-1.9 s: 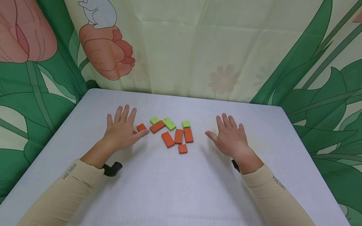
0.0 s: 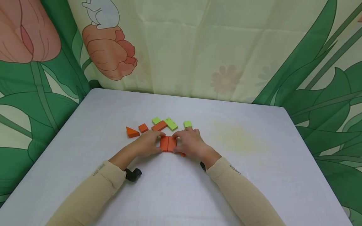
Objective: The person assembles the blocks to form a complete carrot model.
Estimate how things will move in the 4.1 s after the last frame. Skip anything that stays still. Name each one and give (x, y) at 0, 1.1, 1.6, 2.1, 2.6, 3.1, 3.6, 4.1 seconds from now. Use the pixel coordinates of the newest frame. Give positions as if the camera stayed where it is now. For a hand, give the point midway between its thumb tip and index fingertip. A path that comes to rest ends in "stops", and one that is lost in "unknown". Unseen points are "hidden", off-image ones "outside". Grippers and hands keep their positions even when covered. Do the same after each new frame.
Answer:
orange rectangular block: (164, 144) (152, 159) (150, 158) stops
orange rectangular block: (172, 144) (161, 159) stops
orange rectangular block: (189, 134) (189, 134) (189, 134) (190, 135) (190, 136) (191, 137) (185, 142) (171, 152)
left hand: (166, 144) (153, 159) (151, 158) (157, 159) stops
right hand: (175, 144) (163, 161) (172, 145) (192, 135) (192, 136) (194, 137) (188, 142) (173, 152)

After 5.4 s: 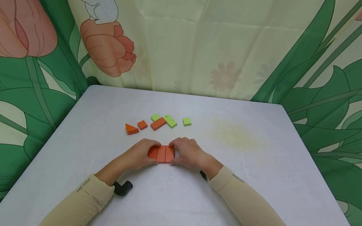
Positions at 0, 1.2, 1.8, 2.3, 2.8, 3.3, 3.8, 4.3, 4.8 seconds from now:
green rectangular block: (170, 121) (170, 121) (170, 121) (170, 121) (173, 124) (169, 135) (164, 141) stops
left hand: (160, 154) (146, 127) (148, 122) (168, 118) (172, 122) (167, 135) (162, 141) (162, 142) (157, 151)

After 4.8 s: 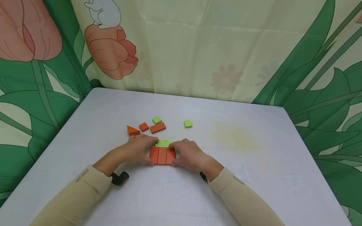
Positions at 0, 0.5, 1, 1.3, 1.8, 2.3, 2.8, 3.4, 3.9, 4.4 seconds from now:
orange square block: (144, 127) (144, 127) (144, 127) (145, 127) (146, 133) (151, 138) (156, 134) stops
left hand: (158, 152) (158, 147) (146, 125) (147, 126) (148, 133) (154, 139) (158, 135) (157, 135) (158, 136) (158, 139)

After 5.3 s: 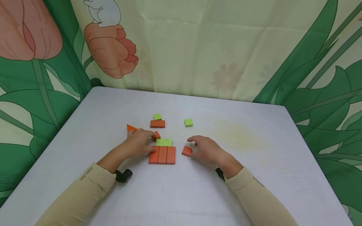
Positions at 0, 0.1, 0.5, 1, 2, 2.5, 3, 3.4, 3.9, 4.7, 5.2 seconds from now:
orange square block: (187, 151) (187, 151) (188, 147) (187, 145) (173, 136) stops
left hand: (158, 146) (158, 146) (158, 145) (158, 145) (158, 146) (159, 146) (159, 146) (159, 146) (159, 146) (158, 139) (157, 120)
right hand: (190, 148) (189, 149) (190, 145) (187, 143) (173, 134) (173, 135) (174, 141) (171, 146) stops

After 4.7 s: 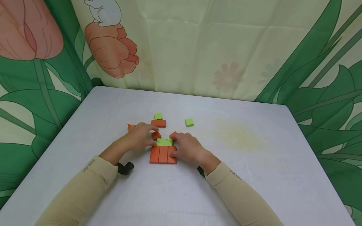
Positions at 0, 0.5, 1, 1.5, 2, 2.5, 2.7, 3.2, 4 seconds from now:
green square block: (158, 116) (158, 116) (159, 117) (159, 116) (158, 115) (156, 115) (154, 117) (146, 126) (164, 128)
left hand: (159, 138) (158, 120) (158, 122) (159, 116) (158, 115) (156, 115) (152, 117) (145, 126) (163, 127)

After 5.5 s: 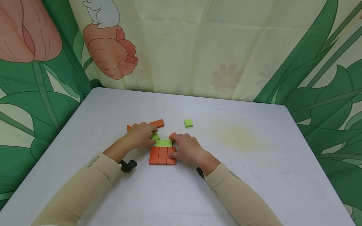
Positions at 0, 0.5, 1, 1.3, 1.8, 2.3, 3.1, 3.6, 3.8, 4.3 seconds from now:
orange square block: (173, 136) (174, 137) (185, 149) (185, 155) stops
green square block: (188, 123) (188, 123) (188, 123) (188, 123) (188, 123) (185, 128) (173, 136) stops
right hand: (171, 146) (174, 147) (187, 161) (190, 149) (191, 123) (188, 128) (175, 136) (176, 136) (182, 141) (188, 154)

